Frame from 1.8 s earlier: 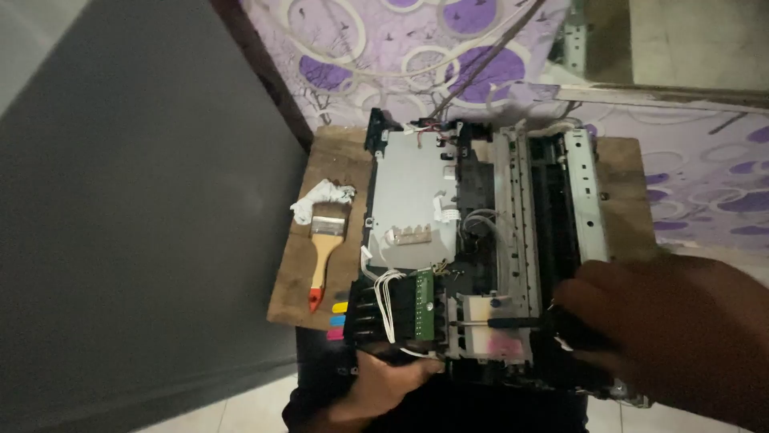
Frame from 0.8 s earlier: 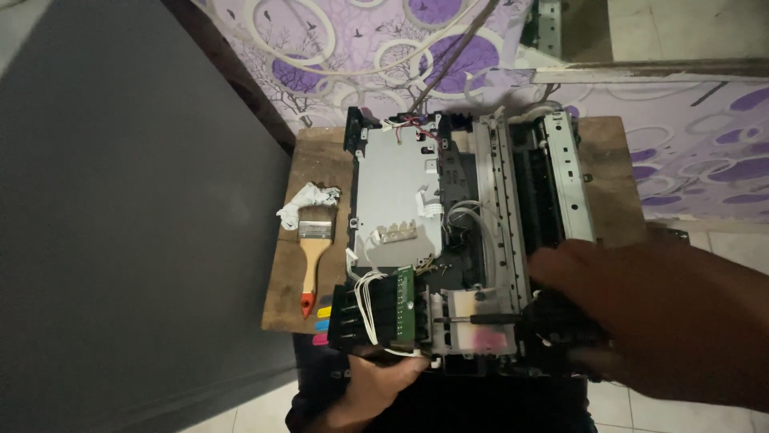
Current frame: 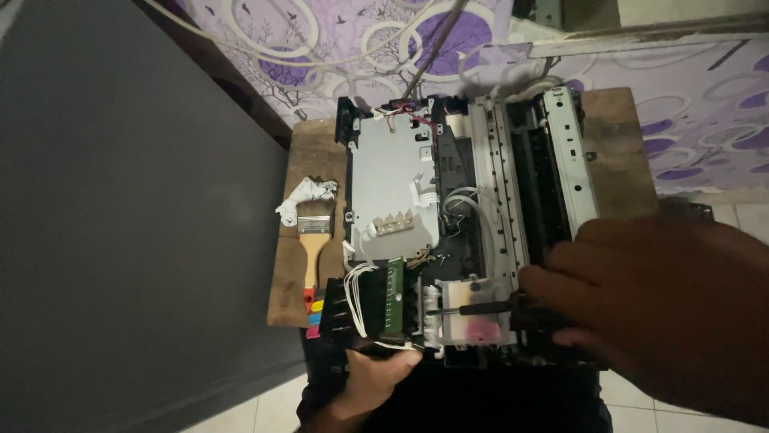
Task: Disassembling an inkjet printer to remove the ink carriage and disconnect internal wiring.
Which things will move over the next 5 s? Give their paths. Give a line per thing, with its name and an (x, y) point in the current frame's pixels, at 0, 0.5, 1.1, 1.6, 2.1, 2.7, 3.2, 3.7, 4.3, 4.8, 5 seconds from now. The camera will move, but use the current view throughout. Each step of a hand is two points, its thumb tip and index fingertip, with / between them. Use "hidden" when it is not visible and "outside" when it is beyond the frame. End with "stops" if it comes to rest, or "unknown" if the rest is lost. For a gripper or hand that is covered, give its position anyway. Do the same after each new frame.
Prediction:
black-handled screwdriver: (519, 309) (538, 311) (552, 312) (549, 312) (528, 318) (551, 305) (535, 297) (499, 311) (482, 314) (533, 322) (525, 296)
left hand: (415, 351)/(376, 311) (415, 352)/(393, 321) (419, 355)/(373, 314) (417, 353)/(385, 309) (418, 355)/(382, 311) (410, 355)/(369, 312) (407, 347)/(370, 305) (418, 352)/(364, 305) (422, 354)/(383, 305) (418, 357)/(402, 337) (425, 361)/(384, 312)
right hand: (571, 340)/(541, 299) (578, 354)/(540, 302) (583, 356)/(540, 303) (543, 319)/(525, 293) (556, 332)/(556, 330) (552, 340)/(541, 313) (591, 349)/(499, 311) (569, 343)/(505, 316) (588, 375)/(481, 312) (546, 342)/(483, 314) (540, 319)/(484, 309)

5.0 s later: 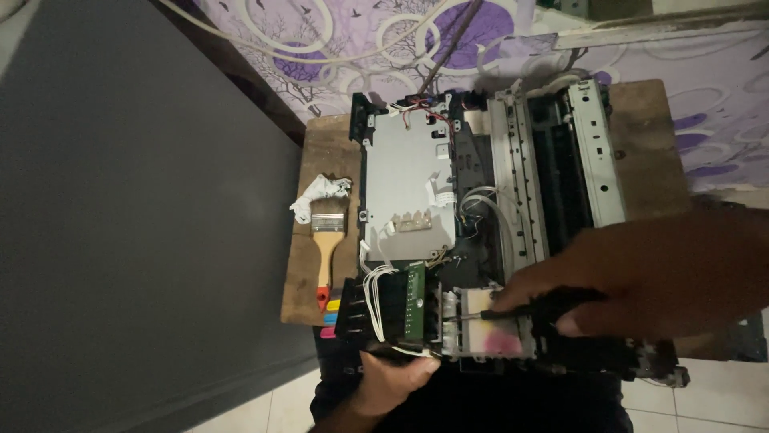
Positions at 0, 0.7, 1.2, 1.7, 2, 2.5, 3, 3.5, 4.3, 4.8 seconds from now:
black-handled screwdriver: (547, 307) (693, 315) outside (667, 272) (665, 271) (657, 277) stops
black ink carriage with colored tabs: (384, 308) (396, 311) (395, 300) (401, 286) (402, 287) (404, 285) (386, 275) (407, 283) (397, 279) (389, 282)
left hand: (436, 360)/(395, 310) (426, 340)/(440, 315) (450, 334)/(414, 287) (428, 320)/(407, 279) (411, 314)/(397, 275) (411, 310)/(399, 268) (377, 291)/(375, 248) (393, 327)/(384, 276) (361, 296)/(354, 249) (359, 297)/(353, 247)
right hand: (558, 326)/(499, 312) (677, 323)/(576, 298) (748, 280)/outside (651, 288)/(661, 234) (654, 286)/(676, 253) (740, 280)/(762, 270) (501, 356)/(529, 294) (470, 323)/(514, 246) (426, 343)/(472, 265) (412, 349)/(460, 259)

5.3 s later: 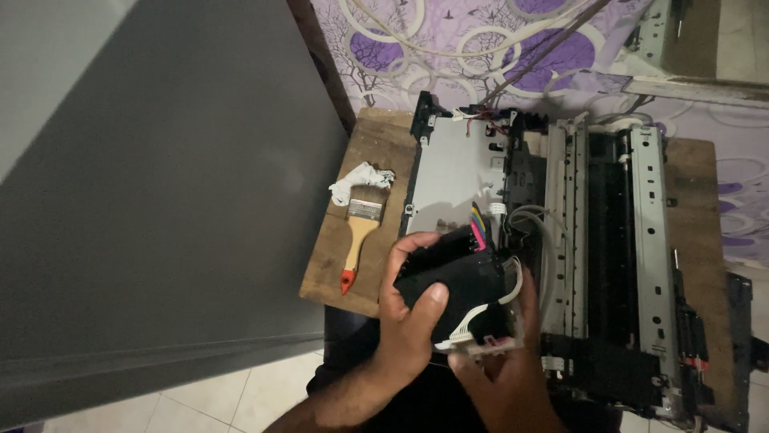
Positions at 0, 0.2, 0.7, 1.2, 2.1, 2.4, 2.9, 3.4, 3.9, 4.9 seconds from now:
black ink carriage with colored tabs: (457, 286) (455, 287) (445, 283) (442, 279) (447, 286) (455, 290) (453, 278) (457, 270) (465, 264) (482, 252)
left hand: (441, 283)/(438, 242) (438, 288)/(435, 244) (414, 295)/(418, 250) (403, 300)/(415, 248) (420, 297)/(422, 247) (434, 295)/(435, 252) (429, 267)/(424, 223) (462, 289)/(427, 213) (516, 336)/(420, 210) (509, 314)/(413, 205)
right hand: (452, 349)/(517, 268) (451, 353)/(516, 270) (462, 356)/(517, 281) (460, 353)/(512, 294) (449, 351)/(510, 265) (446, 355)/(507, 266) (466, 375)/(527, 282) (487, 374)/(538, 287) (492, 353)/(522, 279) (530, 315)/(547, 272)

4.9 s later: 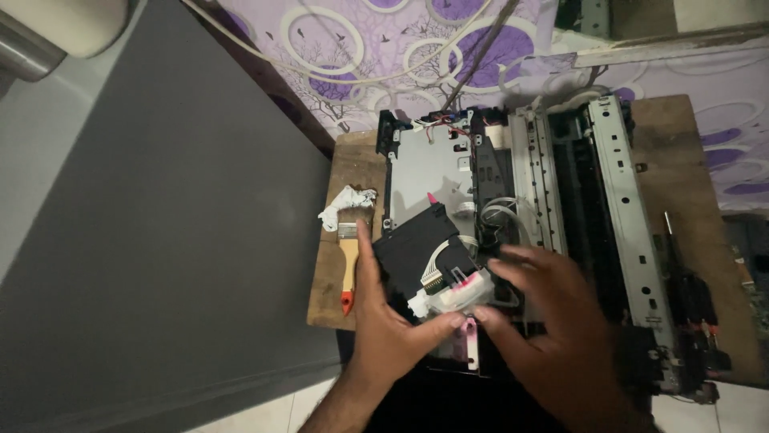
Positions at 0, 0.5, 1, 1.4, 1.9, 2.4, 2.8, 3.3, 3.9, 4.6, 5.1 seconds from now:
black ink carriage with colored tabs: (427, 257) (428, 256) (427, 257) (427, 256) (427, 259) (433, 262) (436, 263) (436, 263) (416, 317) (417, 355) (433, 374)
left hand: (461, 312)/(356, 225) (462, 317)/(356, 225) (458, 325)/(359, 228) (459, 312)/(363, 226) (463, 309)/(373, 224) (463, 324)/(380, 229) (443, 325)/(375, 225) (441, 302)/(390, 223) (424, 362)/(377, 297) (384, 364)/(393, 362) (399, 359)/(400, 356)
right hand: (482, 309)/(493, 265) (473, 308)/(479, 266) (469, 305)/(480, 263) (473, 302)/(480, 259) (472, 303)/(478, 265) (492, 293)/(486, 266) (500, 292)/(489, 260) (502, 289)/(492, 257) (449, 391)/(483, 255) (448, 395)/(460, 304) (487, 388)/(493, 314)

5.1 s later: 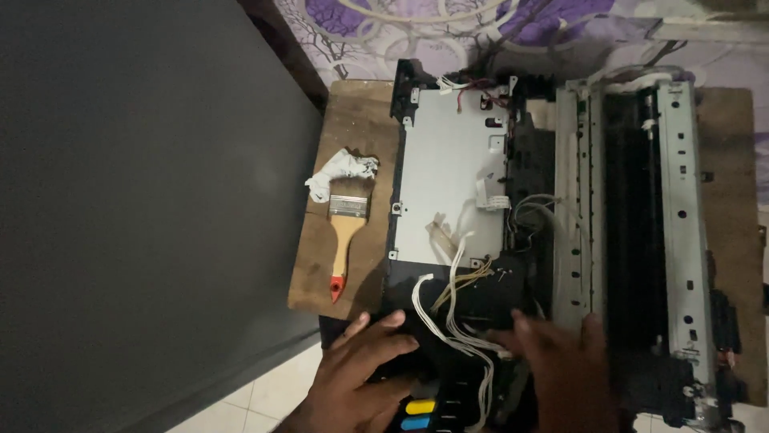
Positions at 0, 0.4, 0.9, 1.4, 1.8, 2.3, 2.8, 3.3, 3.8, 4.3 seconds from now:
white wire bundle: (457, 337) (457, 337) (457, 337) (457, 337) (439, 334) (438, 333) (440, 338) (438, 337) (439, 337) (443, 333)
left hand: (417, 393)/(417, 387) (415, 389)/(414, 384) (405, 391)/(419, 382) (428, 342)/(417, 314) (448, 333)/(433, 328) (435, 332)/(433, 318) (440, 329)/(413, 340) (450, 333)/(420, 341) (447, 335)/(423, 343) (441, 337)/(412, 343)
right hand: (491, 398)/(505, 322) (490, 409)/(496, 334) (512, 371)/(491, 351) (492, 381)/(486, 357) (484, 390)/(484, 366) (485, 378)/(482, 368) (477, 371)/(474, 362) (479, 393)/(480, 369) (480, 390)/(478, 368) (479, 395)/(485, 375)

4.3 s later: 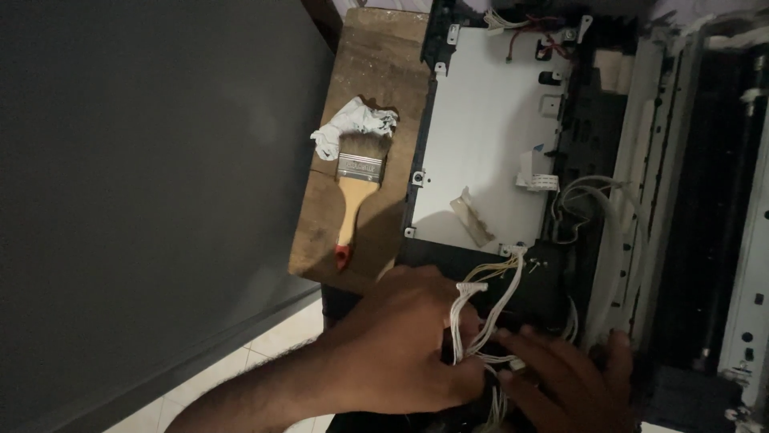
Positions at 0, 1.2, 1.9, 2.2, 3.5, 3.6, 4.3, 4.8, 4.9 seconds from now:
black ink carriage with colored tabs: (464, 416) (461, 417) (458, 414) (458, 415) (455, 411) (456, 407) stops
white wire bundle: (471, 344) (482, 346) (476, 337) (477, 335) (473, 332) (473, 329) stops
left hand: (475, 362)/(441, 368) (493, 359)/(499, 369) (487, 360)/(447, 359) (482, 359)/(459, 354) (477, 356)/(451, 356) (481, 352)/(449, 359) (492, 352)/(460, 369) (490, 355)/(454, 367) (484, 356)/(451, 363)
right hand: (501, 406)/(510, 386) (485, 415)/(499, 381) (487, 419)/(503, 395) (483, 423)/(502, 386) (478, 422)/(495, 367) (478, 423)/(496, 367) (481, 420)/(498, 376) (479, 420)/(496, 382) (476, 417)/(497, 386)

